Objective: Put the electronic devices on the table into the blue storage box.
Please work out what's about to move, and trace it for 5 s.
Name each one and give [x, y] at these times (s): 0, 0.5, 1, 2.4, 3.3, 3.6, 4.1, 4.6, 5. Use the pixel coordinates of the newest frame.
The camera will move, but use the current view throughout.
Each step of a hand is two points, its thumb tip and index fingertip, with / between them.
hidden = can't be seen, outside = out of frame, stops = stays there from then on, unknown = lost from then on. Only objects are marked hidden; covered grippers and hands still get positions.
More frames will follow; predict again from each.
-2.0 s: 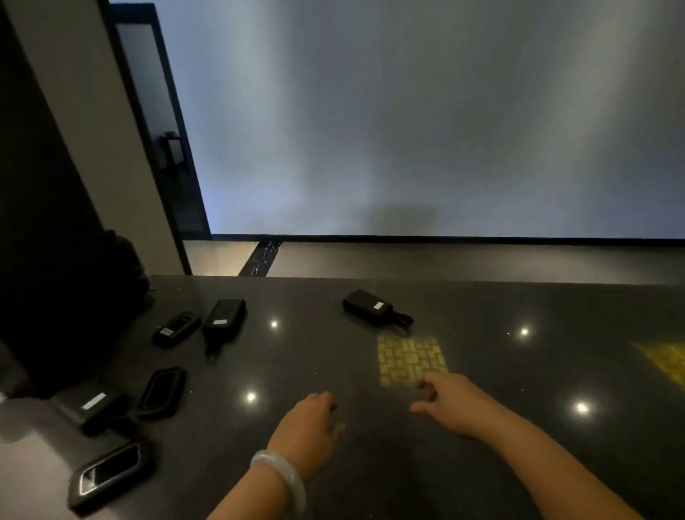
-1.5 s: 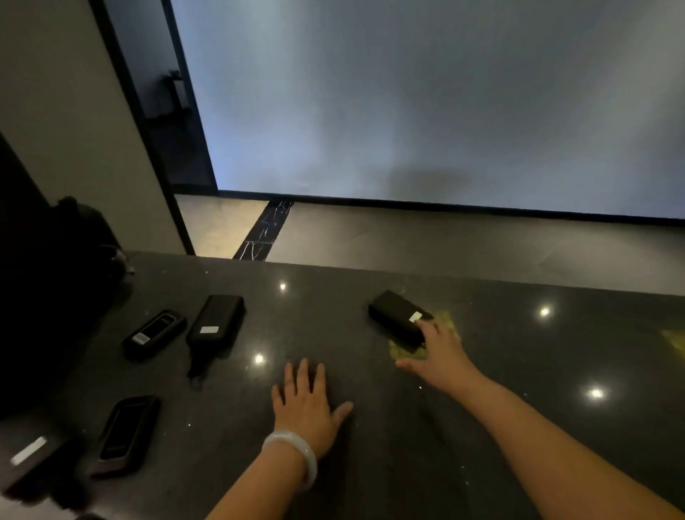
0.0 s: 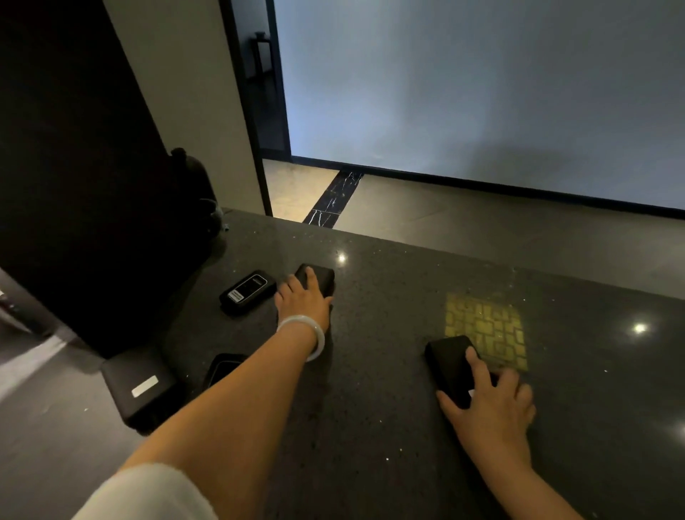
black power bank with white label and strap: [457, 370] [532, 518] hidden hidden hidden hidden hidden hidden hidden
black power bank with white label and strap: [312, 287] [378, 406] outside hidden hidden hidden hidden hidden hidden
left hand: [330, 299]/[306, 267] [396, 429]/[374, 372] outside unknown
right hand: [439, 387]/[478, 344] outside/[570, 464] unknown

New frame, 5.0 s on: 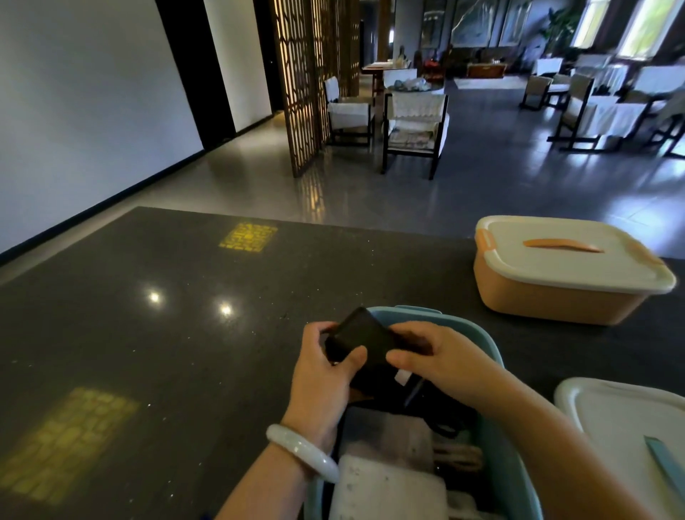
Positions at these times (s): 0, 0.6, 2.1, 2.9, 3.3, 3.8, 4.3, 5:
black power bank with white label and strap: [370, 351] [396, 357] [386, 375] hidden hidden hidden hidden hidden
left hand: [364, 347]/[348, 324] [341, 365]/[351, 350] [337, 368]/[348, 386] [137, 495]/[120, 463] outside unknown
right hand: [384, 354]/[379, 330] [399, 387]/[395, 322] [389, 381]/[379, 343] [186, 420]/[162, 393] outside unknown

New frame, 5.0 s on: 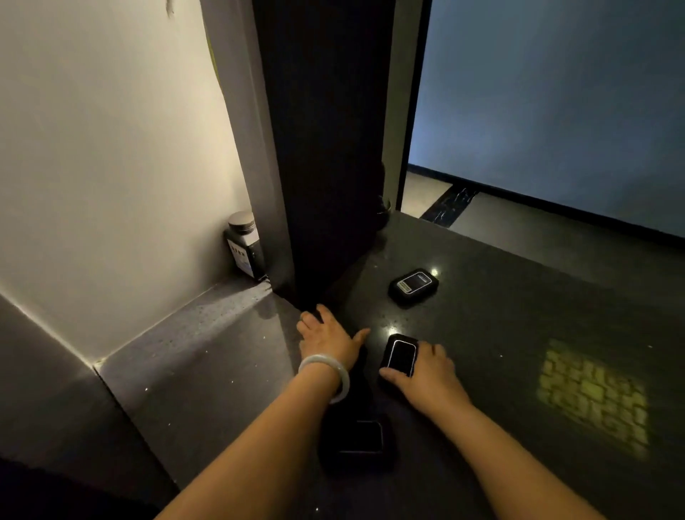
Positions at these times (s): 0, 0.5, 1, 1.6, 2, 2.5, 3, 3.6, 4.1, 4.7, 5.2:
black power bank with white label and strap: [330, 327] [348, 334] [389, 346] outside hidden hidden hidden hidden hidden hidden hidden
small black pocket Wi-Fi device with silver trim: [400, 359] [407, 363] [537, 478] hidden hidden hidden hidden hidden hidden hidden hidden
left hand: [366, 328]/[315, 302] [366, 350]/[338, 306] [413, 373]/[371, 320] unknown
right hand: [381, 366]/[416, 341] [390, 378]/[424, 336] [515, 491]/[563, 456] unknown

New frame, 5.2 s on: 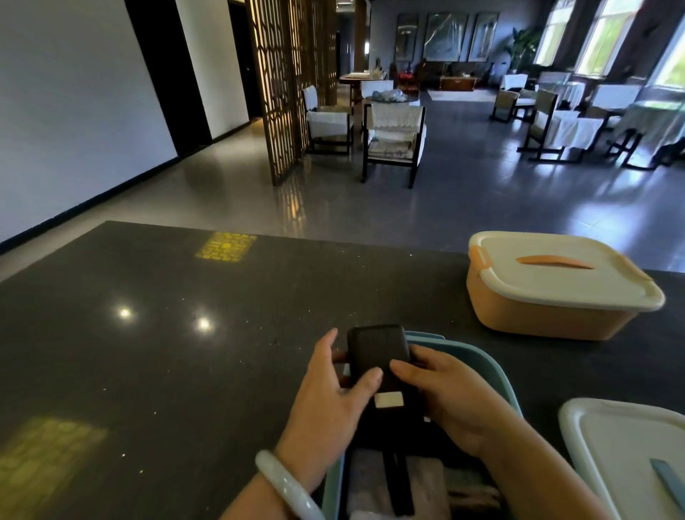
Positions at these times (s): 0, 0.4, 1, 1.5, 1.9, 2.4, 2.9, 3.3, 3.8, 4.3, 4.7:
black power bank with white label and strap: [382, 373] [378, 374] [400, 427] [390, 470] [393, 475] stops
left hand: [378, 368]/[336, 319] [372, 371]/[355, 350] [335, 395]/[327, 367] [341, 411]/[353, 435] [342, 412]/[350, 439] [343, 412]/[352, 442] [341, 414]/[353, 436] [336, 418]/[350, 438] outside unknown
right hand: [390, 365]/[377, 352] [387, 397]/[391, 333] [411, 486]/[404, 385] outside/[388, 426] [412, 514]/[390, 430] [412, 514]/[394, 412] [410, 514]/[395, 409] [381, 441]/[368, 378] [164, 516]/[130, 466] unknown

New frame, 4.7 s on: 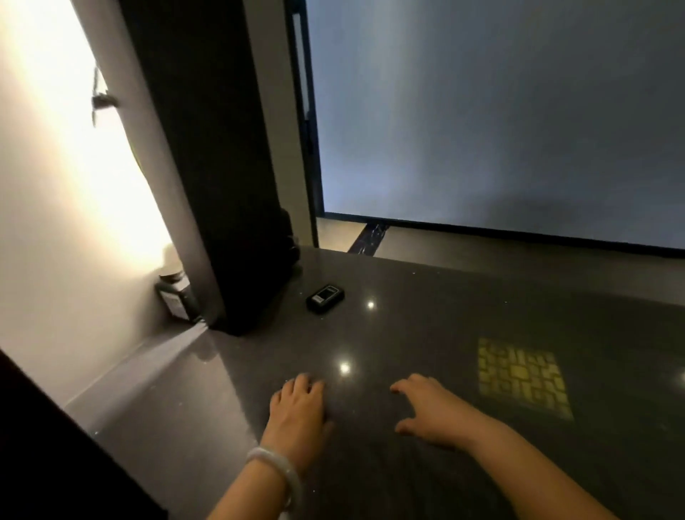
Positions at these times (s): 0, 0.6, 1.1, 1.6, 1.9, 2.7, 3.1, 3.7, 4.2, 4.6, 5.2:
small black pocket Wi-Fi device with white sticker: [325, 298] [325, 298] [321, 299] [338, 340] [353, 360] outside hidden hidden hidden hidden hidden
small black pocket Wi-Fi device with silver trim: [320, 408] [294, 364] [294, 354] [293, 359] [292, 361] [607, 484] hidden hidden hidden hidden hidden
left hand: [337, 415]/[329, 373] [310, 380]/[289, 353] [308, 373]/[288, 347] [308, 375]/[286, 351] [308, 375]/[285, 354] outside/[570, 442] unknown
right hand: [389, 424]/[386, 381] [333, 369]/[333, 334] [318, 322]/[311, 288] [338, 354]/[336, 318] [345, 370]/[362, 338] outside unknown

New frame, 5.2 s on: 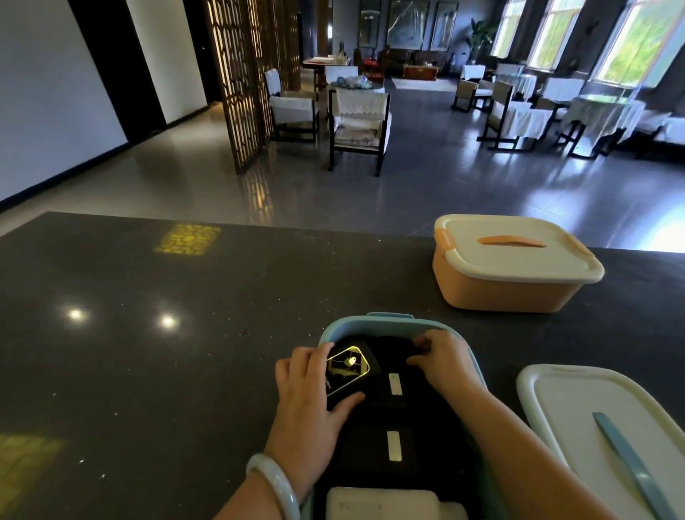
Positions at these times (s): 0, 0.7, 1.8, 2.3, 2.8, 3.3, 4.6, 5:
small black pocket Wi-Fi device with white sticker: [405, 350] [404, 350] [436, 337] [436, 357] [437, 357] [436, 356] [435, 361] [435, 361]
small black pocket Wi-Fi device with silver trim: [347, 370] [345, 370] [395, 349] stops
left hand: [365, 394]/[339, 334] [364, 396]/[339, 335] [351, 385]/[322, 324] stops
right hand: [410, 358]/[411, 338] [413, 345]/[410, 328] [442, 334]/[447, 330] [432, 355]/[437, 340] [435, 355]/[437, 336] [437, 356]/[435, 334] [405, 431]/[413, 375] [400, 433]/[413, 373]

